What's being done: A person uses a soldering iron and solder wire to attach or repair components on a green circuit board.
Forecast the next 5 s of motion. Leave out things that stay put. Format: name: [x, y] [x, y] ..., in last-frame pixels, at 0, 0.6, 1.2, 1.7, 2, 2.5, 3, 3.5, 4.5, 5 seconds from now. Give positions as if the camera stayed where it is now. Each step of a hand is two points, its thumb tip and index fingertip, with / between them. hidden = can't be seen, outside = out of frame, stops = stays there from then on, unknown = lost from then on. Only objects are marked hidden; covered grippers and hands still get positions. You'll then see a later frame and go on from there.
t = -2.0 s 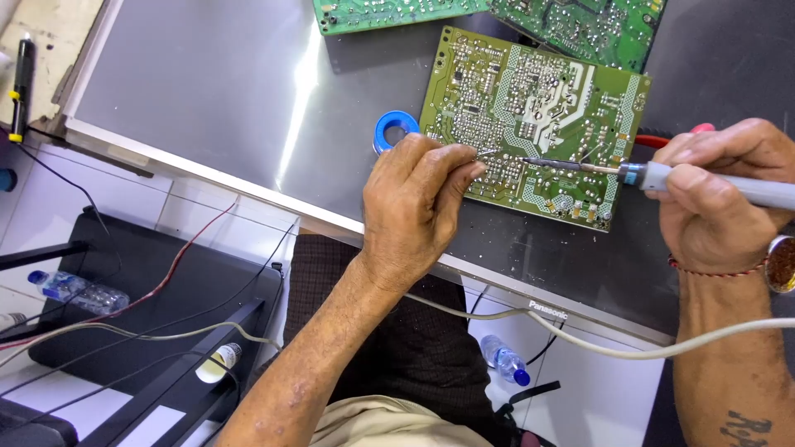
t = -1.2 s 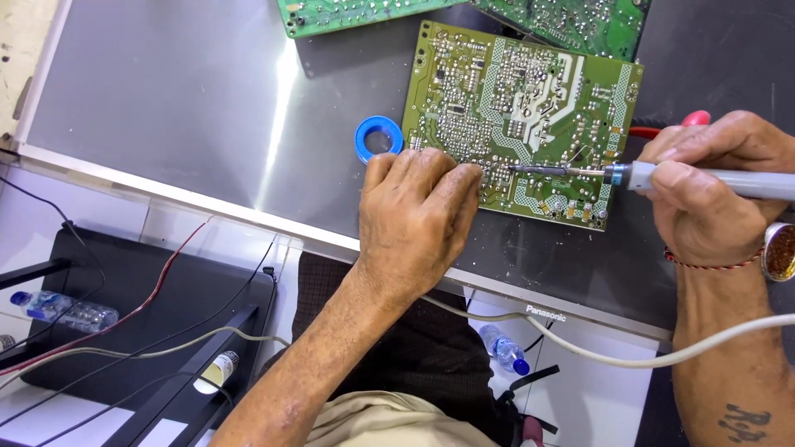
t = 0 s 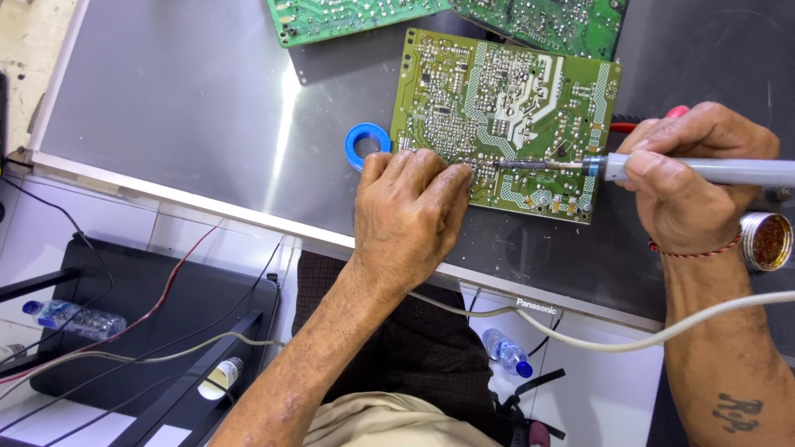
grey soldering iron: [636, 168] [636, 167] [635, 169] [633, 169] [632, 169] [633, 168] [631, 166] [632, 167] [665, 152] [717, 239]
thin solder wire: [479, 168] [481, 167] [480, 166] [480, 167] [480, 166] [477, 166] [473, 164] [474, 166] [444, 168] [353, 134]
left hand: [465, 171]/[463, 174] [466, 170]/[466, 173] [466, 170]/[466, 173] [469, 170]/[467, 170] [467, 172]/[467, 172] [466, 172]/[464, 169] [465, 171]/[462, 169] [461, 172]/[460, 171] [430, 179]/[425, 174] [333, 166]/[347, 181]
right hand: [635, 156]/[651, 150] [636, 155]/[650, 148] [629, 156]/[650, 151] [630, 155]/[646, 149] [632, 155]/[646, 151] [635, 155]/[648, 153] [637, 146]/[649, 149] [637, 151]/[648, 151] [677, 143]/[685, 140] unknown

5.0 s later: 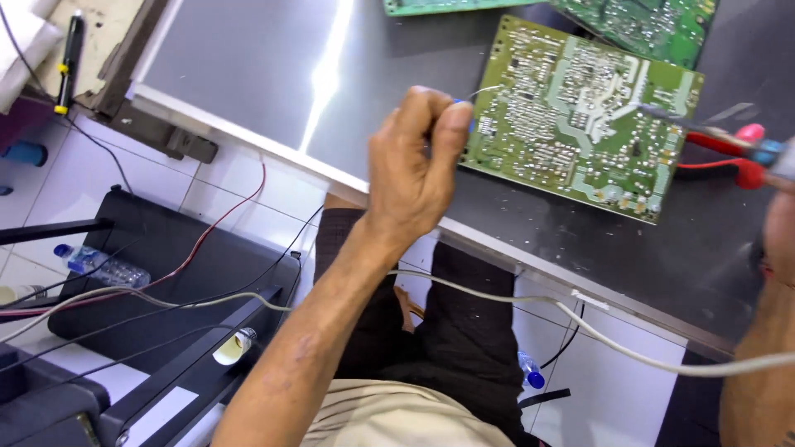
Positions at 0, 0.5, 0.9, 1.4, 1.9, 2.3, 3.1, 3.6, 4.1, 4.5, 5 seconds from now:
grey soldering iron: [786, 252] outside [788, 401] [763, 341] [784, 286] outside outside outside [774, 112] [752, 121] [737, 124]
thin solder wire: [479, 91] [417, 67] [420, 76] [434, 76] [448, 83] [445, 85] [444, 82] outside [603, 31] [581, 59] [577, 62]
left hand: [458, 117]/[455, 139] [409, 93]/[413, 111] [407, 97]/[407, 124] [418, 95]/[414, 127] [434, 96]/[431, 124] [434, 97]/[436, 117] [426, 94]/[437, 97] outside/[515, 9] [576, 34]/[576, 52] [550, 49]/[560, 60] [547, 48]/[552, 58]

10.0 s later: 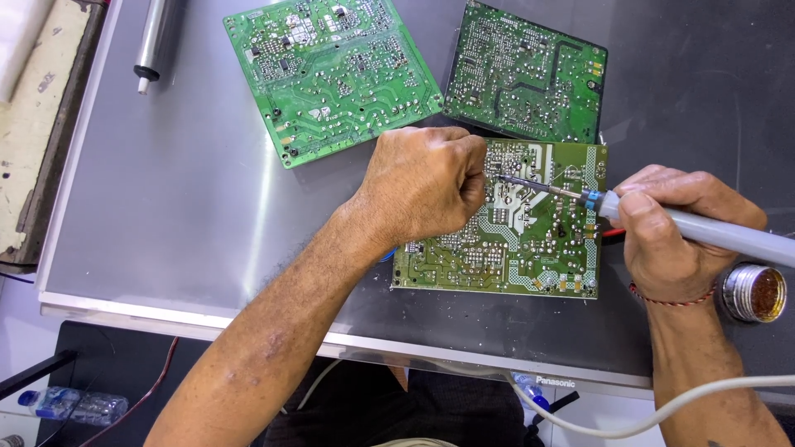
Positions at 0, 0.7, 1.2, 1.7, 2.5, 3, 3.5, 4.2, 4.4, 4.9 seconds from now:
grey soldering iron: [638, 211] [636, 209] [636, 211] [635, 210] [686, 208] [685, 208] [672, 202] [618, 190] [600, 173] [611, 181]
thin solder wire: [489, 175] [489, 173] [488, 174] [488, 172] [470, 179] [348, 256] [233, 274] [395, 166] [403, 176] [443, 160]
left hand: [457, 174]/[462, 183] [458, 173]/[464, 184] [461, 168]/[467, 175] [461, 168]/[466, 176] [458, 172]/[441, 188] [317, 220]/[312, 212] [172, 234]/[177, 232] [385, 166]/[372, 161] [390, 172]/[372, 171] [433, 155]/[423, 141]
right hand: [635, 194]/[637, 201] [632, 190]/[637, 199] [632, 193]/[635, 200] [632, 191]/[635, 198] [672, 185]/[661, 182] [666, 182]/[662, 184] [660, 181]/[654, 175] [618, 176]/[626, 170] [593, 155]/[598, 151] [592, 159]/[594, 161]

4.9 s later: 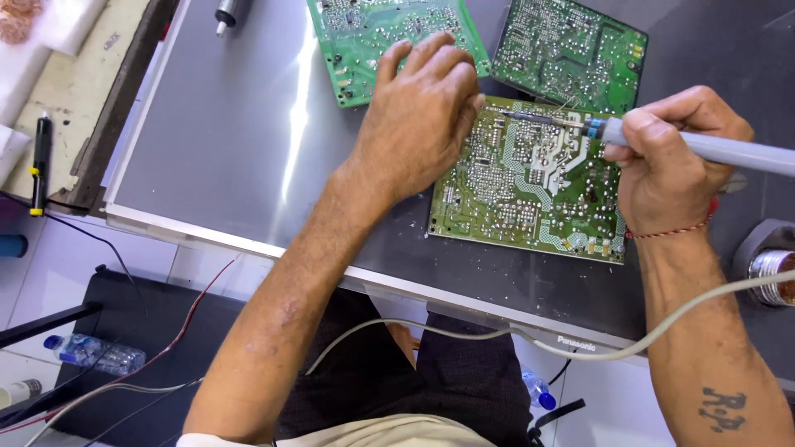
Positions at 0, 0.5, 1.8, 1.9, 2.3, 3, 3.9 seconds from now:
grey soldering iron: [648, 138] [644, 138] [648, 142] [647, 143] [637, 145] [630, 144] [629, 144]
left hand: [483, 100]/[472, 91] [471, 111]/[461, 106] [475, 91]/[470, 86] [477, 101]/[469, 93] [483, 110]/[471, 103] [481, 106]/[468, 106] [483, 106]/[467, 110]
right hand: [632, 116]/[633, 119] [624, 111]/[627, 120] [636, 121]/[643, 124] [634, 122]/[640, 125] [623, 127]/[625, 129] [617, 121]/[615, 126] [614, 123]/[617, 130]

